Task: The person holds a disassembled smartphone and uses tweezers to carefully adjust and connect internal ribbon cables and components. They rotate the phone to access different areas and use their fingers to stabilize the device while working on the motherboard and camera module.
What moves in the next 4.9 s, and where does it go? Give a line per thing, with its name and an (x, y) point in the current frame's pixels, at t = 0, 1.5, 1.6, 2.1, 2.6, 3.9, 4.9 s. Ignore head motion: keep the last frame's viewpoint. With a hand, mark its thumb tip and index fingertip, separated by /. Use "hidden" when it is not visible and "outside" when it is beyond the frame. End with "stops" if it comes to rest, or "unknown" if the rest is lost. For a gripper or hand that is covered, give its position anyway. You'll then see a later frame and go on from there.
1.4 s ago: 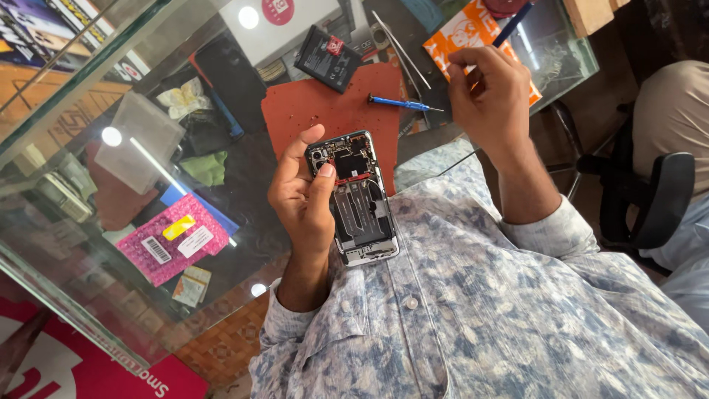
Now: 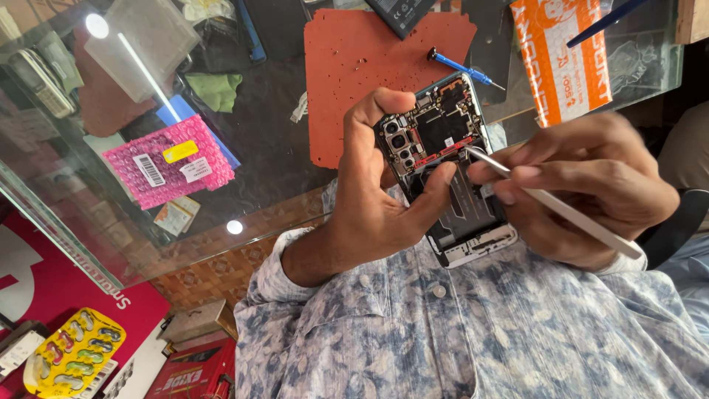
disassembled smartphone: (448, 170) (441, 172) (440, 172) (436, 210) (444, 213) (448, 212) (452, 215)
metal tweezers: (554, 203) (490, 217) (489, 218) (604, 189) (599, 179) (599, 138) (596, 159)
left hand: (450, 175)/(405, 107) (440, 171)/(408, 116) (439, 170)/(408, 115) (434, 208)/(424, 138) (446, 211)/(435, 149) (438, 210)/(443, 150) (433, 185)/(446, 138)
right hand: (507, 180)/(529, 168) (464, 202)/(489, 213) (466, 202)/(491, 213) (567, 176)/(588, 155) (587, 193)/(612, 172) (582, 150)/(605, 125) (619, 168)/(619, 144)

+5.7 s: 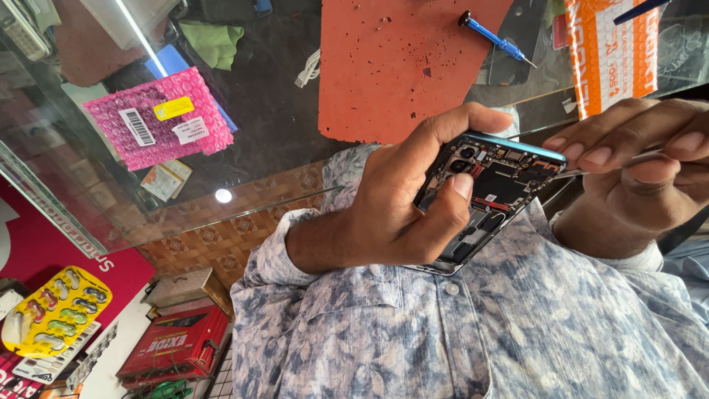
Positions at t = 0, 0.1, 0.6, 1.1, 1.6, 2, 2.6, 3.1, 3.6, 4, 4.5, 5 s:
disassembled smartphone: (482, 202) (483, 203) (483, 202) (482, 199) (483, 202) (483, 182) (488, 179) (495, 176) (496, 178) (493, 181) (497, 185) (488, 195)
metal tweezers: (642, 157) (642, 157) (648, 165) (651, 181) (651, 203) (639, 181) (644, 180) (611, 211) (613, 174) (610, 179) (614, 178) (655, 148)
left hand: (462, 173)/(488, 118) (464, 178)/(490, 112) (456, 164)/(487, 100) (458, 163)/(488, 99) (459, 164)/(488, 108) (452, 160)/(476, 99) (467, 180)/(473, 123) (462, 184)/(479, 112) (468, 192)/(486, 136) (465, 186)/(489, 143) (476, 186)/(484, 136) (463, 173)/(467, 93)
right hand: (664, 173)/(668, 142) (662, 172)/(664, 143) (670, 180)/(671, 153) (679, 198)/(628, 186) (663, 222)/(627, 208) (633, 197)/(652, 173) (686, 198)/(665, 172) (592, 181)/(627, 158) (593, 156)/(622, 137) (582, 170)/(601, 139) (601, 166)/(592, 155) outside/(681, 132)

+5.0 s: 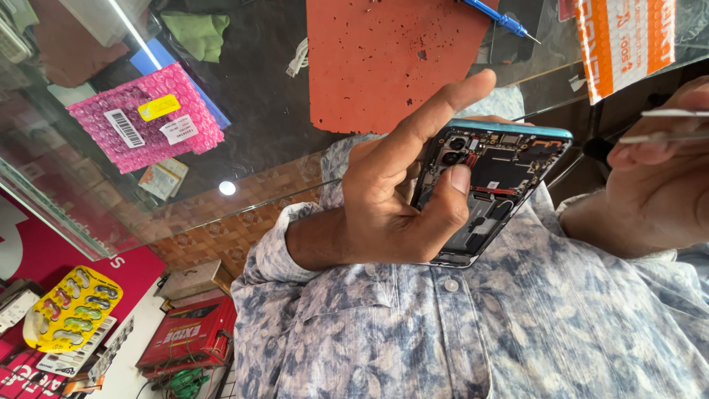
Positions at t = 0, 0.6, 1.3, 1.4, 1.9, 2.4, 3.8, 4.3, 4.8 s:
disassembled smartphone: (485, 191) (487, 196) (480, 195) (479, 192) (483, 188) (488, 197) (464, 143) (467, 143) (478, 149)
metal tweezers: (670, 126) (632, 198) (593, 215) (577, 218) (614, 206) (612, 187) (626, 170) (599, 156) (614, 133)
left hand: (459, 167)/(459, 80) (455, 165)/(468, 83) (458, 159)/(477, 80) (455, 158)/(472, 77) (459, 158)/(488, 83) (475, 169)/(507, 95) (448, 117)/(438, 45) (451, 112)/(443, 45) (461, 124)/(461, 63)
right hand: outside/(699, 108) (649, 231)/(676, 182) (535, 205)/(582, 203) (529, 204)/(566, 206) (594, 198)/(626, 186) (595, 182)/(627, 163) (591, 151)/(608, 126) (552, 118)/(595, 112) (584, 114)/(599, 105)

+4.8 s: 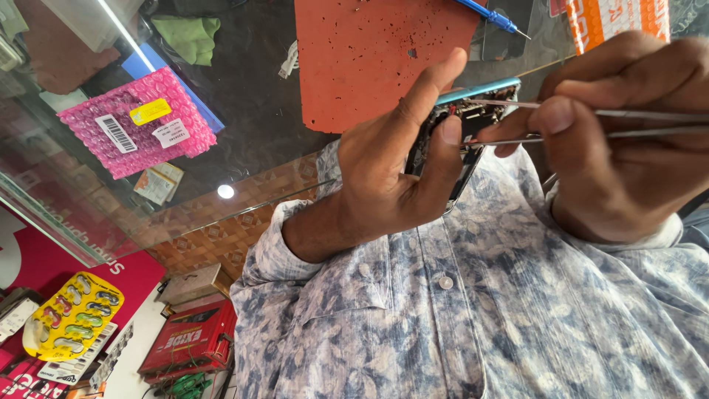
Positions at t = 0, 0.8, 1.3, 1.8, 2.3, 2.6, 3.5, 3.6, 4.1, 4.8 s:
disassembled smartphone: (463, 144) (452, 135) (450, 125) (437, 137) (435, 141) (435, 140) (438, 156) (435, 152) (460, 161) (457, 104)
metal tweezers: (598, 124) (571, 188) (543, 186) (605, 181) (587, 204) (571, 205) (579, 187) (583, 182) (625, 162) (531, 187)
left hand: (446, 120)/(442, 59) (403, 95)/(412, 65) (443, 132)/(397, 22) (430, 142)/(398, 44) (430, 148)/(402, 66) (434, 146)/(403, 73) (422, 143)/(385, 39) (417, 137)/(384, 33) (417, 149)/(405, 46) (420, 149)/(377, 40)
right hand: (568, 106)/(584, 96) (509, 185)/(545, 166) (505, 170)/(533, 165) (564, 184)/(583, 166) (538, 189)/(563, 164) (518, 167)/(549, 161) (574, 177)/(507, 145) (571, 169)/(508, 150) (593, 136)/(601, 129) (521, 203)/(528, 181)

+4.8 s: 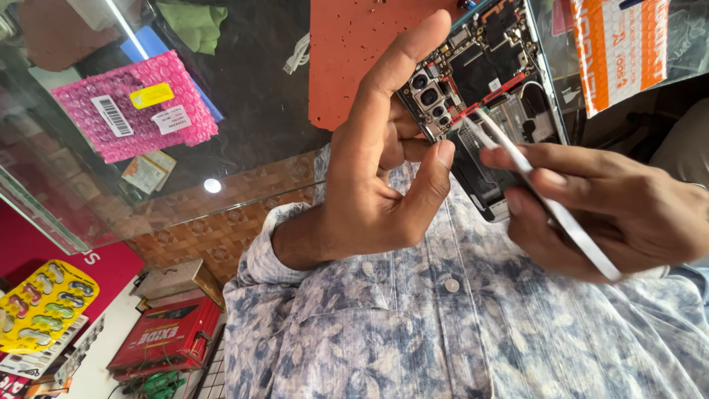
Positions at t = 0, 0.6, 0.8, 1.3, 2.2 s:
disassembled smartphone: (487, 105) (484, 102) (484, 98) (477, 101) (488, 91)
metal tweezers: (543, 194) (515, 195) (495, 197) (557, 183) (520, 162)
left hand: (446, 147)/(415, 36) (443, 135)/(411, 29) (443, 130)/(411, 27) (427, 117)/(413, 30) (434, 121)/(407, 29)
right hand: (530, 209)/(541, 187) (494, 177)/(519, 177) (486, 187)/(498, 173) (542, 174)/(553, 157) (499, 148)/(516, 138)

